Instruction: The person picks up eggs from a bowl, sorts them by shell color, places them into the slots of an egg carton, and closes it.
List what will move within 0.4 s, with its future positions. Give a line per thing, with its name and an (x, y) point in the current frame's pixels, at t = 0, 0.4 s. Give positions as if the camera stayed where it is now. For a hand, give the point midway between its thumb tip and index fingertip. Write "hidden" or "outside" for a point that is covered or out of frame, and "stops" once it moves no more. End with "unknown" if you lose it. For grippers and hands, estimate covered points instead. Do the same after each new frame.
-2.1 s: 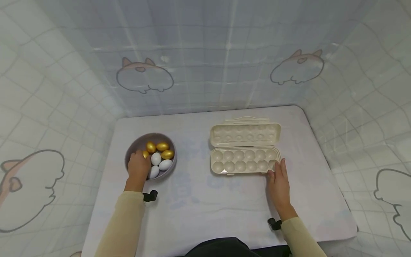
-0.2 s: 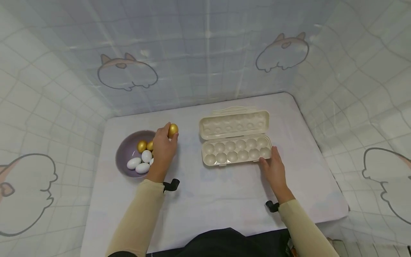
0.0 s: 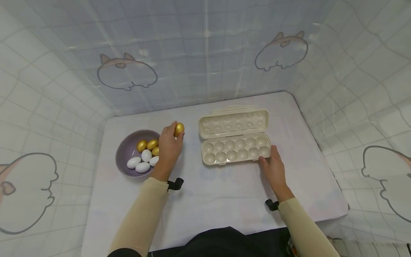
golden egg: (179, 129) (194, 128)
left hand: (173, 127) (189, 126)

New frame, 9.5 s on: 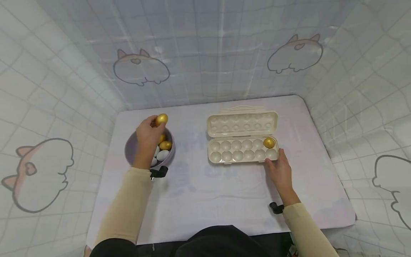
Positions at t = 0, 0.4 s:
golden egg: (161, 119) (179, 117)
left hand: (154, 119) (173, 118)

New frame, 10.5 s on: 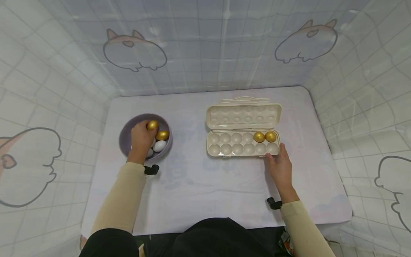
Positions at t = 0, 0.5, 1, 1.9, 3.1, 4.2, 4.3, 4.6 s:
golden egg: (152, 125) (151, 121) (154, 116) (169, 110) (195, 109) (221, 112) (223, 113) (227, 115)
left hand: (146, 125) (144, 121) (147, 116) (164, 110) (190, 109) (217, 113) (218, 114) (222, 115)

